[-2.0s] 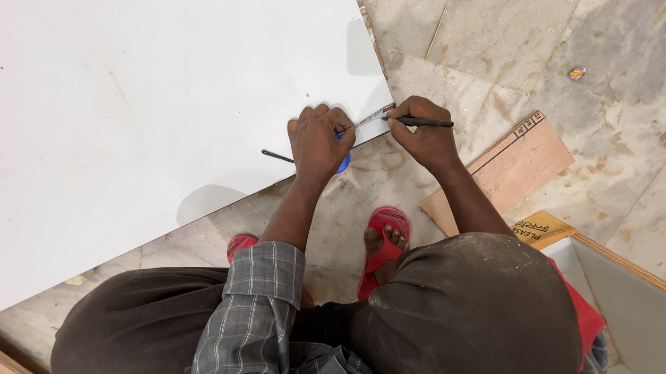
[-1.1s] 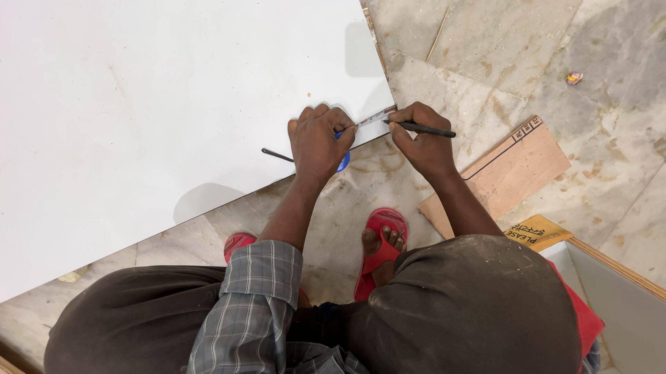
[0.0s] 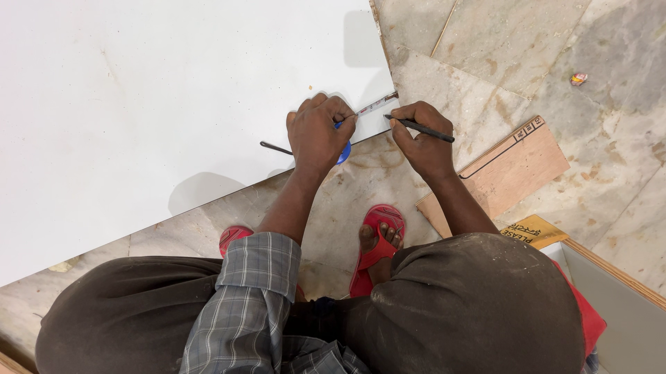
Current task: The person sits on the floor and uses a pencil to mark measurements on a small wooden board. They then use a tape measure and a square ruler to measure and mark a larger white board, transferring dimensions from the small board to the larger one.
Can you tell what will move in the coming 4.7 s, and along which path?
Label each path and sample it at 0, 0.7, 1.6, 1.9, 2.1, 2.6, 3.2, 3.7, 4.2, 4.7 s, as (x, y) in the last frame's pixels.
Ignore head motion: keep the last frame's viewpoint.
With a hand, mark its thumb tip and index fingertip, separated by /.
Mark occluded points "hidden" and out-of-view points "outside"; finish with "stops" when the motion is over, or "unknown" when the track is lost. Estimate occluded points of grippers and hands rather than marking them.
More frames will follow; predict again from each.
blue tape measure: (342, 150) (343, 150) (342, 150) (343, 149) (342, 149) (342, 149) (342, 149) (342, 149) (341, 147) (327, 133)
black pencil: (420, 128) (422, 127) (419, 128) (420, 128) (420, 128) (420, 127) (420, 127) (420, 126) (441, 125) (446, 135)
right hand: (394, 123)/(397, 118) (395, 122)/(399, 118) (394, 124)/(397, 118) (394, 124)/(398, 117) (394, 123)/(397, 118) (395, 122)/(398, 118) (394, 122)/(397, 117) (394, 122)/(396, 118) (415, 117)/(414, 111) (420, 124)/(419, 119)

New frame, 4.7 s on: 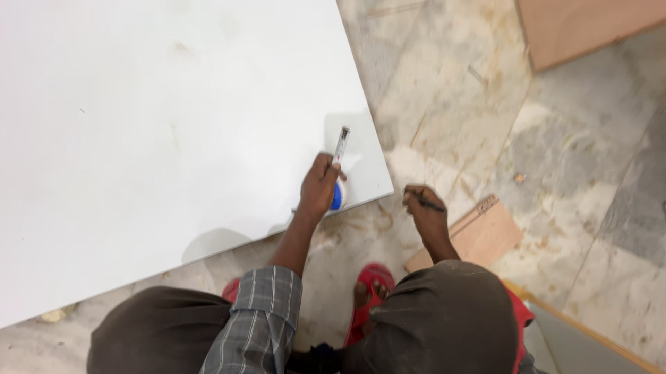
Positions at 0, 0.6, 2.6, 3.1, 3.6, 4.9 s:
blue tape measure: (336, 195) (201, 139) hidden (268, 170) (402, 207) hidden
black pencil: (427, 203) (480, 187) hidden outside (538, 277) hidden
left hand: (335, 165)/(339, 170) (201, 106)/(206, 115) unknown
right hand: (407, 193)/(406, 190) (450, 168)/(442, 158) unknown

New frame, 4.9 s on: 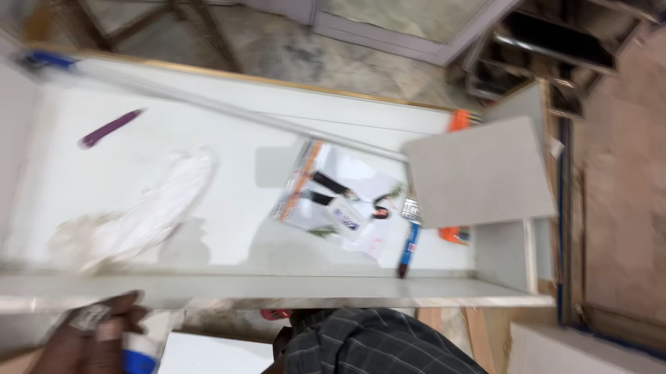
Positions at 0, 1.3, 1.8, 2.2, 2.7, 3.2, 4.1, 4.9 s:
blue tape measure: (138, 358) hidden hidden hidden hidden hidden hidden (307, 264)
black pencil: hidden (441, 145) (447, 142) (451, 139) (407, 163) (372, 173) (363, 181) (351, 180)
orange broom with white handle: (271, 122) (316, 130) (316, 135) (318, 130) (317, 143) (305, 141) (267, 145) (245, 140)
grey laminate sheet: (479, 172) (428, 220) (412, 228) stops
left hand: (123, 302)/(139, 289) (343, 159)/(345, 150) (343, 156)/(341, 149) (343, 155)/(340, 152) (348, 161)/(350, 156) (348, 191)/(342, 177) (311, 218)/(312, 209) (294, 240)/(299, 222)
right hand: (292, 295)/(293, 281) (458, 156)/(457, 154) (456, 152)/(458, 153) (456, 147)/(458, 150) (416, 171)/(418, 165) (380, 173)/(379, 168) (370, 180)/(362, 176) (348, 185)/(350, 180)

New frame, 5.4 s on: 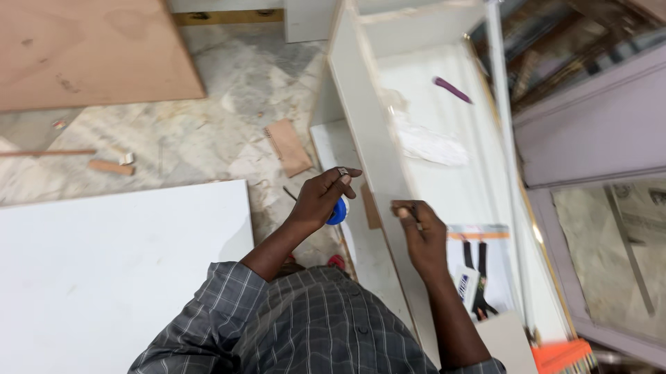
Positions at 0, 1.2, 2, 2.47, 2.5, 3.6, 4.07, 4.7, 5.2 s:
blue tape measure: (335, 211) (141, 101) (7, 46) outside outside outside hidden hidden hidden
black pencil: (408, 209) (112, 48) outside outside outside outside outside outside outside
left hand: (349, 177)/(359, 173) (130, 71)/(122, 70) outside outside outside outside outside outside outside
right hand: (402, 210)/(397, 205) (115, 63)/(130, 69) outside outside outside outside outside outside outside

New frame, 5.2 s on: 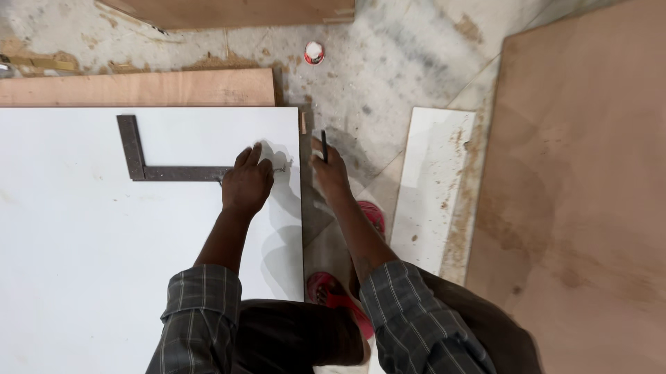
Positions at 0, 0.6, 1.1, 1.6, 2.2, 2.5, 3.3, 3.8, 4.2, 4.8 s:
blue tape measure: hidden hidden hidden hidden hidden hidden (190, 198) (182, 213) (190, 216) (190, 216)
black pencil: (325, 146) (308, 126) (317, 121) (317, 123) (318, 124) (312, 119) hidden hidden hidden hidden
metal try square: (166, 173) (166, 173) (166, 173) (166, 173) (166, 173) (166, 173) (155, 182) (167, 186) (173, 183) (162, 158)
left hand: (269, 176)/(265, 175) (269, 170)/(268, 166) (270, 175)/(269, 170) (268, 173)/(268, 168) (267, 141)/(266, 140) (272, 135)/(270, 133) (170, 178)/(173, 176) (163, 191)/(169, 190) (179, 193)/(167, 191) (150, 150)/(161, 149)
right hand: (313, 158)/(314, 144) (303, 137)/(300, 126) (304, 127)/(300, 120) (311, 130)/(304, 122) (305, 131)/(304, 126) (303, 128)/(301, 123) (230, 195)/(230, 189) (234, 195)/(234, 187) (233, 189)/(238, 182) (328, 102)/(325, 94)

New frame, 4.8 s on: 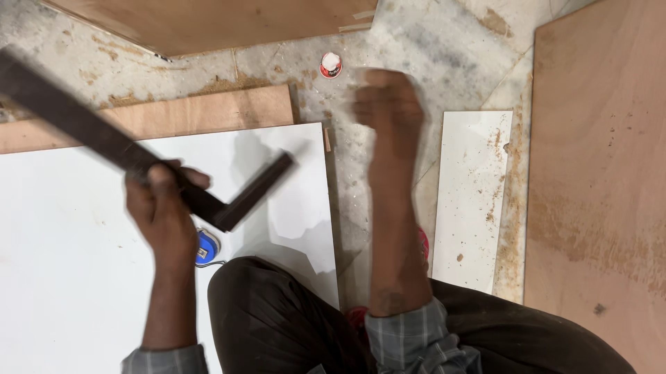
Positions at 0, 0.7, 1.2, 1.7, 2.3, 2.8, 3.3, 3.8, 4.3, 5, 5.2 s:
metal try square: (172, 182) (329, 198) (305, 181) (299, 176) (283, 172) (298, 169) (295, 166) (293, 162) (298, 161) (306, 171) (304, 171)
left hand: (160, 170)/(172, 169) (352, 152)/(366, 166) (340, 151)/(350, 167) (334, 150)/(343, 167) (327, 150)/(337, 169) (329, 145)/(335, 171) (329, 142)/(340, 166) (328, 140)/(337, 164) (325, 143)/(329, 170) (331, 156)/(335, 179) (327, 159)/(329, 183)
right hand: (375, 93)/(369, 84) (382, 205)/(379, 209) (364, 191)/(358, 206) (350, 189)/(345, 206) (327, 192)/(327, 209) (327, 185)/(328, 196) (330, 186)/(331, 198) (331, 182)/(332, 196) (317, 190)/(321, 201) (327, 195)/(326, 205) (317, 198)/(320, 211)

